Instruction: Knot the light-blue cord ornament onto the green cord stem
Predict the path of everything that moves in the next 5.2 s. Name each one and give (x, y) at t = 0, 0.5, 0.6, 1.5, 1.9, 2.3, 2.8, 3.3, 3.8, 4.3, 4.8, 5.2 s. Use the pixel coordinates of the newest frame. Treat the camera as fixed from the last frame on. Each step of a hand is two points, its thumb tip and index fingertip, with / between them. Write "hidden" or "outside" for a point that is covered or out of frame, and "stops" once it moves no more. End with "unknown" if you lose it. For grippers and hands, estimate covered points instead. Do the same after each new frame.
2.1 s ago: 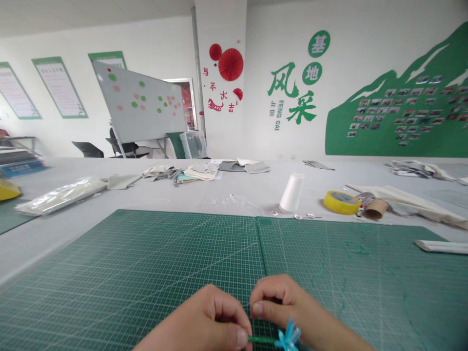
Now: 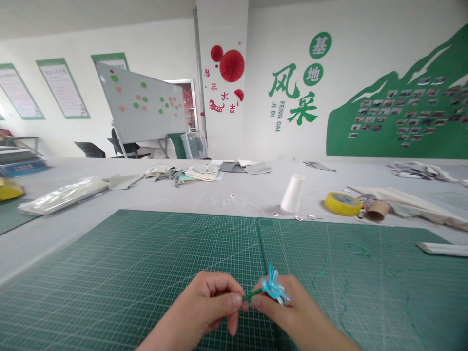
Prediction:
light-blue cord flower with green stem: (271, 288) (295, 348) (295, 349) (243, 314) (258, 281) (254, 269) (263, 278) (286, 343) outside (261, 284) (257, 265) (267, 280)
left hand: (246, 295)/(245, 311) outside outside (232, 318)/(238, 335) (234, 293)/(235, 309) (234, 282)/(233, 293) (242, 288)/(234, 296) (247, 344)/(242, 342) (237, 350)/outside (232, 298)/(233, 307) (236, 279)/(232, 289) (244, 290)/(236, 300)
right hand: (253, 300)/(264, 318) (254, 318)/(259, 330) (253, 317)/(258, 331) (258, 317)/(261, 341) (261, 316)/(259, 339) (261, 311)/(258, 331) (246, 302)/(254, 327) (250, 315)/(256, 330) (250, 312)/(256, 329) (263, 307)/(260, 331) (264, 305)/(257, 323) (249, 295)/(253, 320)

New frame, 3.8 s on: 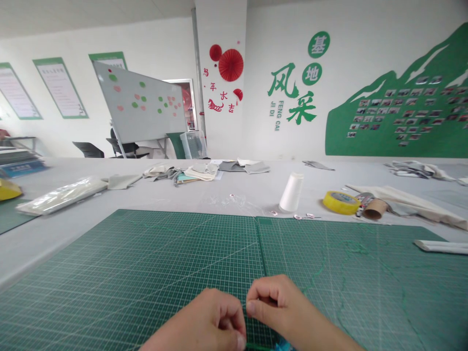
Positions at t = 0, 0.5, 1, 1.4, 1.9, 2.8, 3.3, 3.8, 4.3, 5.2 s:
light-blue cord flower with green stem: (281, 346) (259, 281) (255, 263) (265, 277) (285, 336) (257, 278) (259, 264) (285, 339) (274, 309) (260, 268)
left hand: (236, 346)/(238, 349) (230, 295)/(232, 304) (235, 276)/(230, 287) (242, 286)/(234, 297) (248, 334)/(243, 338) (230, 289)/(231, 303) (239, 277)/(234, 290) (244, 339)/(247, 350) (233, 336)/outside (240, 280)/(234, 292)
right hand: (248, 309)/(254, 326) (261, 303)/(258, 327) (262, 301)/(255, 320) (247, 292)/(251, 317) (248, 306)/(256, 320) (258, 305)/(258, 331) (253, 296)/(257, 322) (253, 302)/(257, 317) (253, 311)/(253, 330) (251, 300)/(256, 325)

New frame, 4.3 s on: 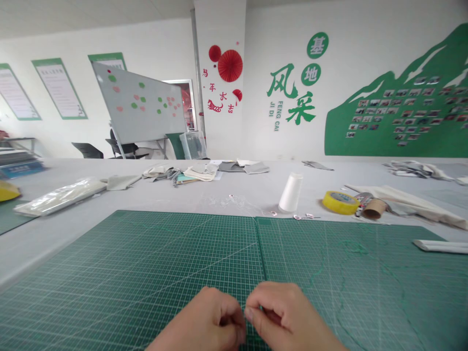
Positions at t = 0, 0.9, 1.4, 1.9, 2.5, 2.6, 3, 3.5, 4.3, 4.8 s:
light-blue cord flower with green stem: (273, 310) (259, 268) (291, 349) (270, 304) (253, 268) (252, 265) (263, 277) (284, 339) (260, 285) (252, 262)
left hand: (232, 337)/outside (239, 281)/(233, 293) (240, 350)/outside (231, 338)/outside (233, 284)/(231, 295) (233, 282)/(231, 293) (238, 294)/(236, 298) (241, 341)/(249, 350) (227, 302)/(232, 316) (232, 279)/(230, 290)
right hand: (252, 312)/(252, 332) (250, 301)/(255, 326) (247, 316)/(249, 331) (249, 312)/(250, 330) (259, 310)/(254, 331) (260, 310)/(254, 329) (249, 297)/(251, 321) (247, 311)/(253, 325) (254, 308)/(254, 331) (258, 310)/(255, 329)

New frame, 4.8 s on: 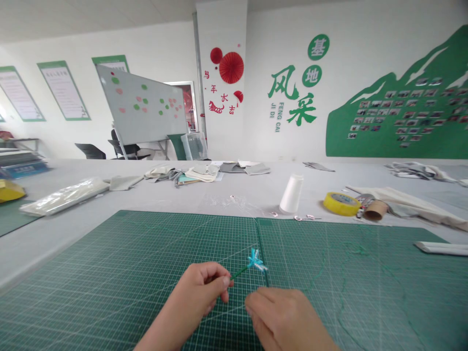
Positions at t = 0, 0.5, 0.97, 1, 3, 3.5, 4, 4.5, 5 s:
light-blue cord flower with green stem: (254, 261) (272, 289) (291, 346) (291, 347) (273, 286) (296, 350) (243, 302) (263, 267) (268, 272)
left hand: (234, 277)/(232, 288) (242, 298)/(242, 311) (241, 345)/outside (240, 347)/outside (244, 294)/(243, 311) outside (233, 300)/(235, 320) (244, 283)/(241, 294) (250, 282)/(244, 300)
right hand: (259, 308)/(257, 326) (252, 297)/(255, 315) (254, 311)/(256, 325) (254, 312)/(257, 326) (248, 292)/(252, 312) (251, 319)/(255, 334) (254, 301)/(256, 324) (259, 297)/(255, 319) (251, 296)/(252, 316)

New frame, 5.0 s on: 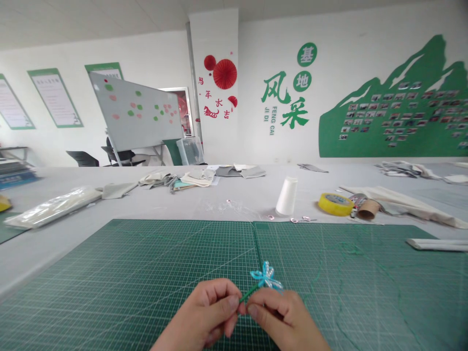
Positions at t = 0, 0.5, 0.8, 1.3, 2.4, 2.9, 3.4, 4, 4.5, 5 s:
light-blue cord flower with green stem: (263, 279) (262, 278) (259, 277) (265, 282) (260, 274) (261, 274) (264, 276) (277, 287) (295, 342) outside
left hand: (244, 291)/(239, 310) (245, 288)/(237, 295) (244, 288)/(235, 298) (249, 295)/(242, 308) (247, 289)/(240, 302) (247, 300)/(236, 301) (242, 295)/(238, 304) (244, 305)/(241, 307) (243, 338)/outside (236, 345)/outside
right hand: (247, 304)/(248, 326) (246, 304)/(264, 332) (245, 308)/(252, 335) (262, 287)/(258, 292) (251, 299)/(252, 313) (253, 297)/(255, 312) (252, 294)/(255, 308) (250, 293)/(255, 306) (250, 320)/(249, 325) (249, 327)/(259, 335)

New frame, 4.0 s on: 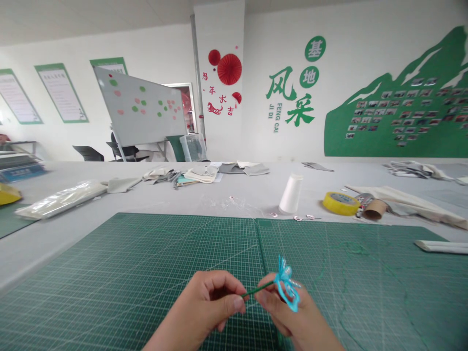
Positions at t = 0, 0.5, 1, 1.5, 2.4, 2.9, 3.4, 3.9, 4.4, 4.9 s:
light-blue cord flower with green stem: (282, 283) (300, 338) (288, 348) (265, 276) (273, 269) (299, 311) (299, 345) (254, 307) (267, 267) (268, 262)
left hand: (248, 299)/(245, 301) (247, 331)/(258, 346) (239, 338)/outside (232, 288)/(237, 302) (236, 283)/(241, 297) (247, 305)/(251, 326) (241, 327)/outside (237, 307)/(236, 331) (231, 281)/(238, 290) (235, 280)/(241, 291)
right hand: (255, 287)/(258, 301) (254, 314)/(253, 319) (253, 321)/(263, 329) (257, 305)/(258, 319) (253, 292)/(259, 309) (260, 289)/(264, 299) (260, 297)/(268, 311) (267, 298)/(266, 314) (264, 304)/(259, 320) (254, 295)/(259, 315)

